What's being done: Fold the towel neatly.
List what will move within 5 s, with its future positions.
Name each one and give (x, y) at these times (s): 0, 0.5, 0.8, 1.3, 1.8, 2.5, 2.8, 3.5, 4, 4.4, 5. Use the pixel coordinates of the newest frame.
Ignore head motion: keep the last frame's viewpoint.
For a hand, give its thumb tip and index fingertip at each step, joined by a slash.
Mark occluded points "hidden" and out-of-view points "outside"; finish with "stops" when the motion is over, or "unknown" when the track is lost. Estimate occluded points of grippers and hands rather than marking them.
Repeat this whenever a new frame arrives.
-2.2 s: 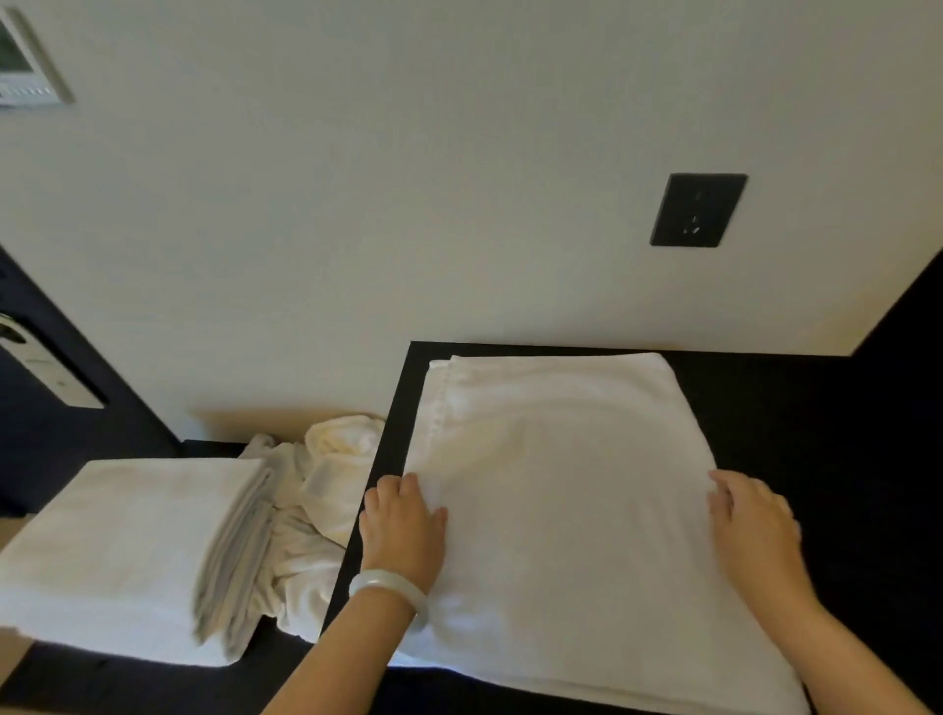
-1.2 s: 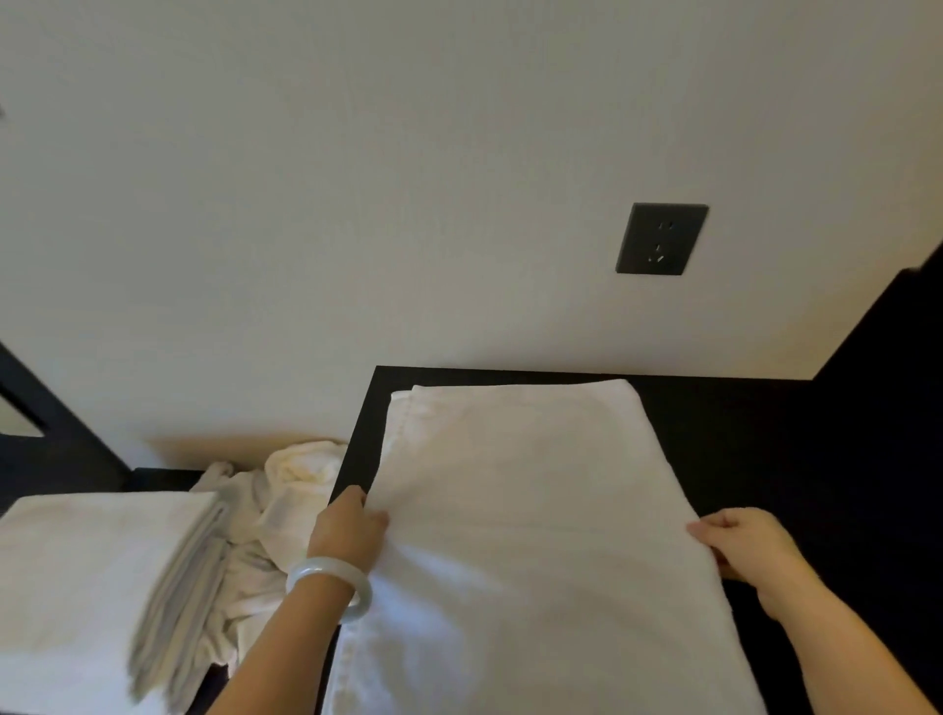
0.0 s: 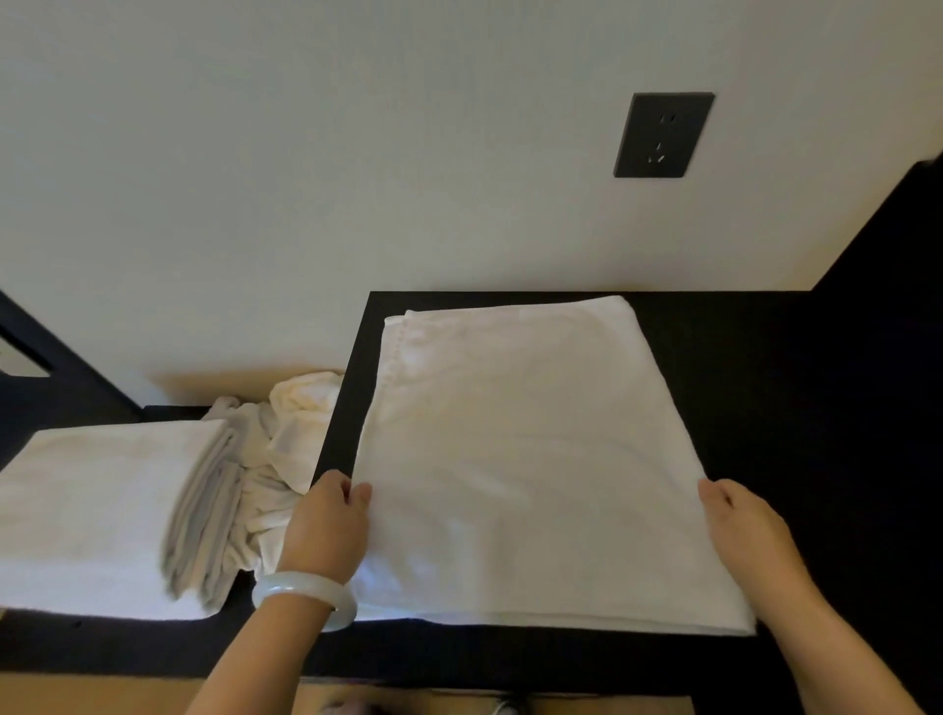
white folded towel: (528, 457) (519, 467) (518, 473) (518, 473) (518, 473) (508, 440) (515, 432) (510, 399) (515, 443) (520, 481) (520, 481)
left hand: (360, 479)/(354, 506) (347, 517)/(341, 515) (379, 512)/(364, 451) (434, 481)/(413, 447) (479, 409)/(468, 390) (521, 362)/(509, 332) (528, 373)/(511, 338) (444, 341)/(434, 339) (392, 333)/(380, 324) (465, 361)/(459, 338) (473, 395)/(460, 370)
right hand: (700, 484)/(690, 512) (699, 522)/(719, 534) (641, 501)/(659, 452) (598, 469)/(627, 423) (531, 394)/(531, 381) (602, 315)/(603, 325) (619, 317)/(624, 304) (558, 325)/(583, 295) (559, 325)/(581, 300) (541, 332)/(562, 316) (549, 369)/(558, 351)

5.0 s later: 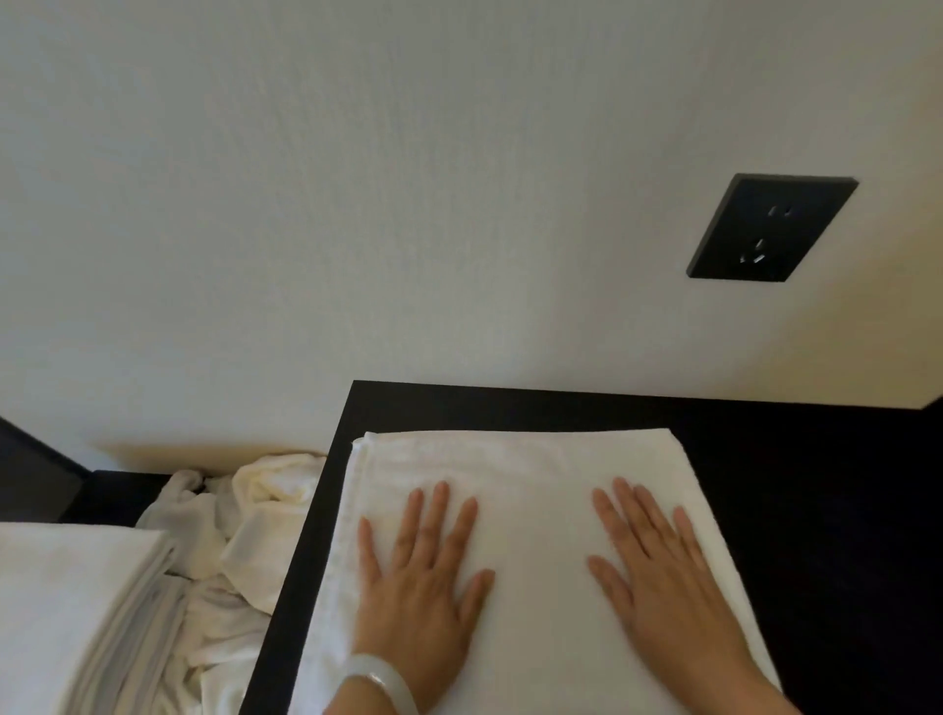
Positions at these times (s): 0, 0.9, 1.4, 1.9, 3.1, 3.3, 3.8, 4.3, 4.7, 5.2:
white folded towel: (530, 590) (530, 590) (530, 590) (513, 550) (535, 557) (535, 567) (538, 557) (541, 574) stops
left hand: (481, 566)/(463, 512) outside outside outside (375, 484)/(352, 484) (358, 476)/(348, 479) (363, 465)/(356, 476) (546, 533)/(516, 466) (465, 546)/(439, 462) (490, 563)/(475, 500)
right hand: (590, 543)/(597, 493) outside/(598, 713) outside outside (690, 495)/(686, 505) (702, 488)/(698, 502) (693, 473)/(698, 501) (539, 512)/(552, 447) (666, 509)/(708, 463) (626, 553)/(643, 478)

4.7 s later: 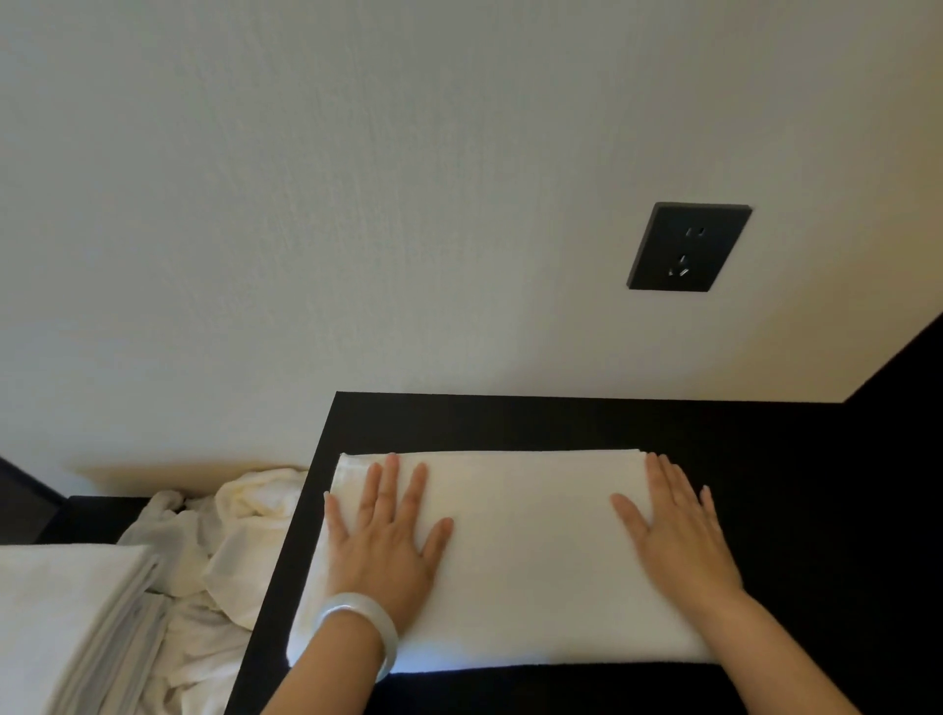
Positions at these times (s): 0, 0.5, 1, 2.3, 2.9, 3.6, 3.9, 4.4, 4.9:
white folded towel: (513, 557) (513, 557) (513, 557) (513, 557) (506, 570) (288, 692) outside outside outside
left hand: (438, 527)/(416, 458) (463, 545)/(450, 493) (513, 571)/(493, 509) (419, 507)/(395, 448) (322, 533)/(314, 543) (17, 701)/(63, 695) outside outside outside
right hand: (620, 494)/(658, 453) (582, 530)/(598, 465) (532, 551)/(563, 486) (623, 486)/(653, 445) (679, 548)/(691, 548) (440, 559)/(462, 521) (92, 668)/(159, 614) outside (17, 616)/(50, 602)

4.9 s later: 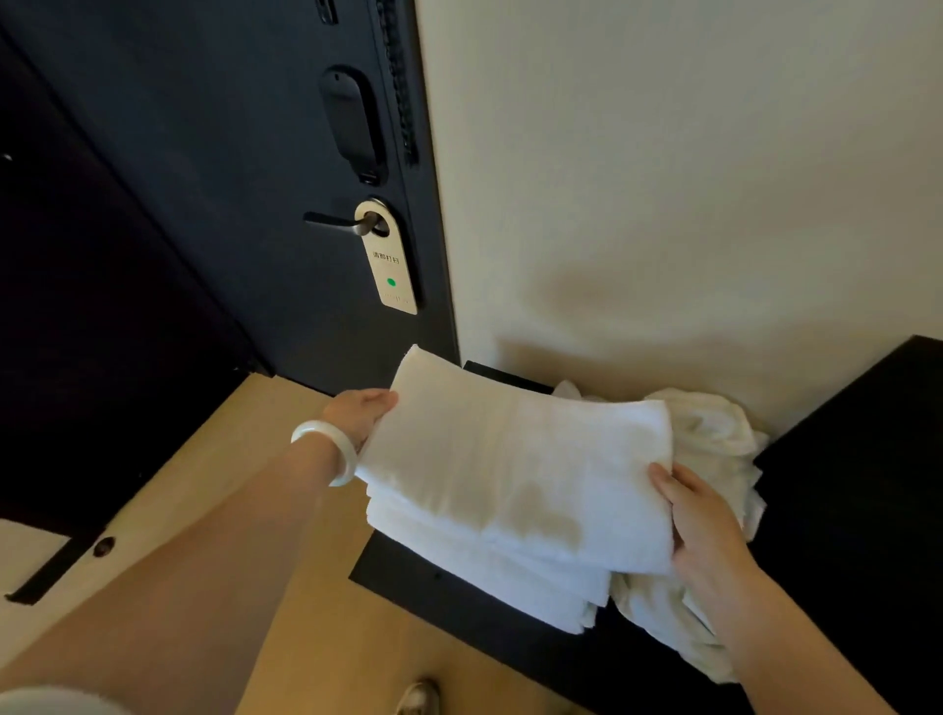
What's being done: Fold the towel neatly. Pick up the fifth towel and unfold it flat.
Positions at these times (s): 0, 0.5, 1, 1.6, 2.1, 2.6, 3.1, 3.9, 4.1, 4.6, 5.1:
white folded towel: (523, 472) (525, 486) (518, 482) (511, 438) stops
white hand towel: (715, 450) (715, 450) (715, 450) (715, 450) (715, 450) (715, 450) (684, 454) outside outside outside outside
left hand: (394, 393)/(403, 399) (399, 443)/(405, 433) (382, 453)/(392, 433) (448, 496)/(457, 437) (492, 498)/(493, 441) (680, 475)/(681, 421) (666, 475)/(656, 427) (915, 378)/(907, 335) outside outside outside
right hand: (648, 464)/(646, 459) (613, 489)/(627, 482) (615, 508)/(631, 501) (543, 518)/(583, 470) (576, 508)/(607, 469) (701, 472)/(749, 450) (692, 443)/(715, 435) outside outside outside outside

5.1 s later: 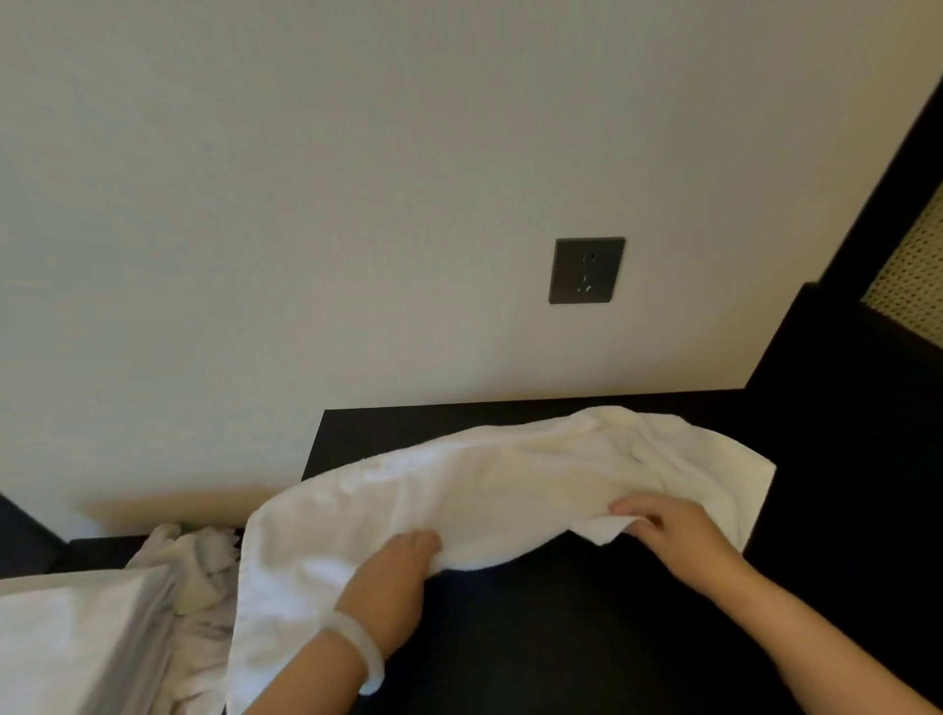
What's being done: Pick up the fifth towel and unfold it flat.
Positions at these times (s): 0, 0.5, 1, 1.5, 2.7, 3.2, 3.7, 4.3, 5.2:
white hand towel: (494, 501) (541, 443) (496, 473) (498, 480) (535, 485) (586, 503) (583, 514) (578, 410) (511, 352)
left hand: (429, 555)/(445, 526) (410, 375)/(412, 381) (494, 546)/(472, 490) (454, 473)/(450, 467) (479, 427)/(500, 402) (489, 464)/(510, 457) (516, 421)/(512, 436) (377, 249)/(373, 258) (291, 179)/(275, 174)
right hand: (620, 525)/(604, 519) (753, 291)/(750, 310) (543, 492)/(539, 466) (498, 474)/(499, 472) (524, 465)/(514, 452) (733, 428)/(707, 416) (718, 463)/(708, 452) (759, 281)/(752, 265) (731, 191)/(727, 180)

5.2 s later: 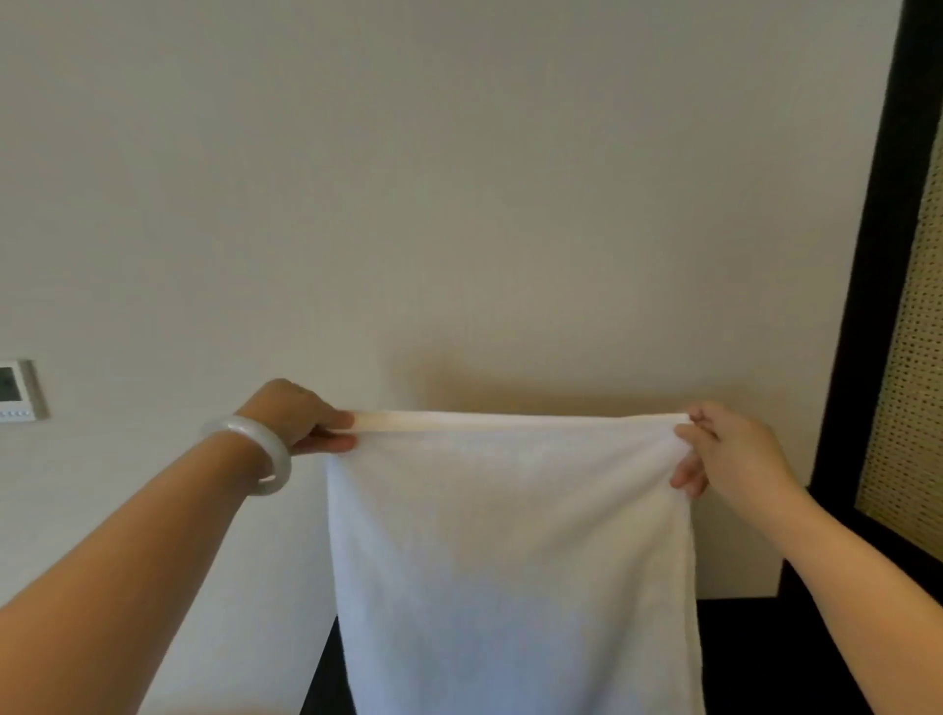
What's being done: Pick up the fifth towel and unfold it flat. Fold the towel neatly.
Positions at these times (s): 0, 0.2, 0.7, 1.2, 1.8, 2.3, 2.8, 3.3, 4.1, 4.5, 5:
white hand towel: (516, 575) (506, 506) outside outside outside outside outside outside outside outside outside
left hand: (347, 428)/(336, 425) (326, 373)/(321, 369) outside outside outside outside outside outside outside (388, 673)/(391, 693) (382, 647)/(384, 645)
right hand: (686, 431)/(681, 423) (720, 374)/(714, 365) outside outside outside outside outside outside outside/(505, 709) outside (554, 664)/(545, 643)

